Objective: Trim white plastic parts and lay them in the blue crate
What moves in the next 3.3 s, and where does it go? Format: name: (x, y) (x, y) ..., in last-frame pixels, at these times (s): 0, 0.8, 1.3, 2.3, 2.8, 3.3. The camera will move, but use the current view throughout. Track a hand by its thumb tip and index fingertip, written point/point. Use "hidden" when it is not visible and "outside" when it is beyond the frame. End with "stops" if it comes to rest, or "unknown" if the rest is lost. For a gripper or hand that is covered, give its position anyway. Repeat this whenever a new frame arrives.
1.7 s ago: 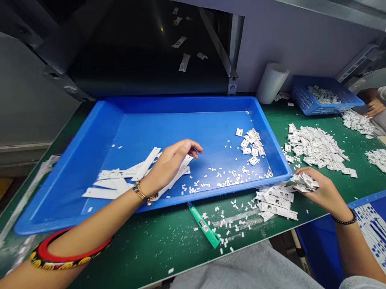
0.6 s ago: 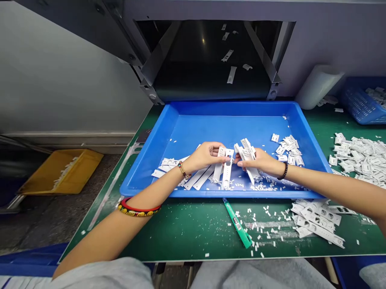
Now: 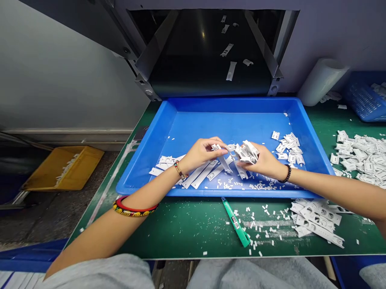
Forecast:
bunch of white plastic parts: (246, 154) (246, 156) (248, 149) (254, 158) outside (208, 243)
few white plastic strips: (223, 158) (223, 162) (229, 162) (231, 158) (194, 230) hidden
left hand: (230, 153)/(227, 153) (222, 163)/(230, 165) (231, 163)/(230, 151) (229, 158)/(229, 156) (194, 237)/(189, 238) (208, 236)/(209, 231)
right hand: (236, 166)/(242, 157) (238, 170)/(242, 157) (240, 164)/(246, 153) (241, 161)/(242, 156) outside (199, 255)/(203, 243)

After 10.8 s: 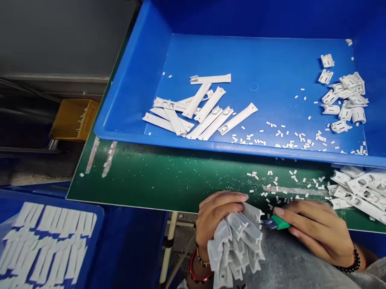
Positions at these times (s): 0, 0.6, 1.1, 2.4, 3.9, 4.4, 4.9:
bunch of white plastic parts: (236, 245) (237, 247) (239, 242) (239, 246) (245, 245) (245, 241) (216, 249)
green utility knife: (279, 222) (278, 222) (284, 216) (281, 184) (275, 206) (281, 202) (286, 182)
long white plastic part: (252, 214) (253, 215) (255, 212) (255, 218) (252, 199) (254, 200) (257, 187)
left hand: (247, 222)/(245, 211) (242, 227)/(245, 210) (242, 227)/(243, 210) (246, 226)/(247, 215) (245, 222)/(243, 203) (247, 217)/(248, 204) (245, 219)/(237, 212)
right hand: (294, 225)/(272, 212) (290, 222)/(276, 206) (294, 208)/(292, 203) (291, 198)/(283, 183) (258, 211)/(279, 217) (262, 210)/(258, 188) (274, 184)/(270, 175)

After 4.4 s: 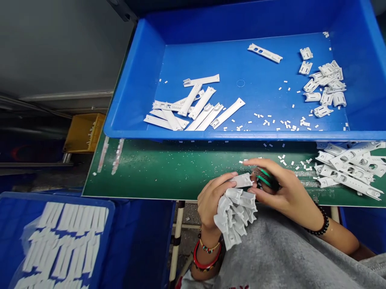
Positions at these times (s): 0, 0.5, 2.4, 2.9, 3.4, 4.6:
bunch of white plastic parts: (235, 215) (207, 220) hidden (225, 210) (222, 216) (230, 210)
green utility knife: (264, 178) (271, 163) (266, 188) (267, 187) (273, 184) (284, 181)
long white plastic part: (242, 181) (244, 169) (242, 154) stops
long white plastic part: hidden hidden hidden (243, 188) (243, 190) (250, 179)
left hand: (237, 196)/(237, 185) (233, 196)/(225, 189) unknown
right hand: (248, 187)/(244, 168) (260, 165)/(258, 159) (271, 196)/(257, 186) (273, 195)/(259, 176) (278, 193)/(264, 177) (281, 186)/(271, 182)

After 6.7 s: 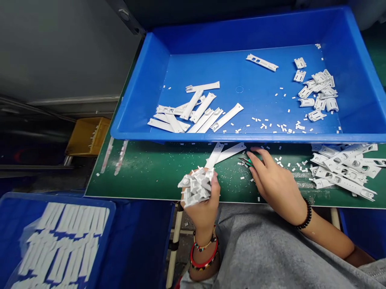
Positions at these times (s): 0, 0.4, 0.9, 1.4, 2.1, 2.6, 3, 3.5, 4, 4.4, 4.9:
bunch of white plastic parts: (196, 186) (191, 183) (198, 187) (199, 189) (200, 191) (202, 193) (217, 203) (224, 205) (230, 206) (229, 208) (227, 209)
green utility knife: (249, 162) (266, 162) (252, 170) (243, 174) (265, 185) (261, 177) (260, 168) (256, 191) (258, 192) (257, 189) (260, 188)
long white plastic part: (213, 157) (204, 158) stops
long white plastic part: hidden hidden hidden hidden hidden (221, 176) (237, 183) stops
left hand: (216, 176)/(214, 179) (212, 170)/(206, 171) (219, 176)/(217, 177) (221, 176)/(216, 177) (222, 177)/(217, 178) (224, 179)/(219, 179) (230, 185)/(225, 184) (226, 186)/(228, 185) (227, 188)/(232, 183) (229, 188)/(231, 186) (228, 187)/(232, 186)
right hand: (254, 168)/(249, 155) (271, 172)/(260, 154) (259, 174)/(253, 172) (252, 171)/(247, 169) (278, 190)/(269, 186) (273, 183)/(265, 179) (268, 177)/(258, 170) (264, 200)/(250, 182) (268, 201)/(254, 181) (269, 192)/(256, 178) (268, 196)/(256, 178)

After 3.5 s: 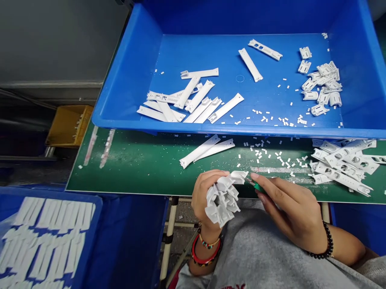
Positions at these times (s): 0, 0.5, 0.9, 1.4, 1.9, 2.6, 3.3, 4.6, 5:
bunch of white plastic parts: (222, 201) (228, 202) (227, 203) (225, 204) (227, 203) (232, 203) (221, 191) (222, 205) (221, 211)
green utility knife: (256, 186) (260, 187) (258, 184) (262, 183) (261, 181) (260, 185) (273, 173) (268, 190) (268, 194)
long white plastic part: (238, 177) (239, 175) (239, 177) (239, 178) (242, 177) (245, 176) (240, 148) stops
left hand: (223, 181)/(226, 179) (225, 183)/(231, 178) (227, 183)/(230, 181) (226, 182)/(231, 181) (230, 182)/(233, 182) (235, 186)/(235, 182) (226, 176)/(226, 168) (232, 180)/(235, 181) (233, 182)/(235, 183)
right hand: (264, 196)/(251, 177) (269, 197)/(257, 176) (269, 188)/(257, 172) (269, 192)/(258, 173) (262, 185)/(257, 186) (250, 185)/(266, 195) (267, 178)/(261, 175) (264, 196)/(257, 186) (262, 197)/(255, 190)

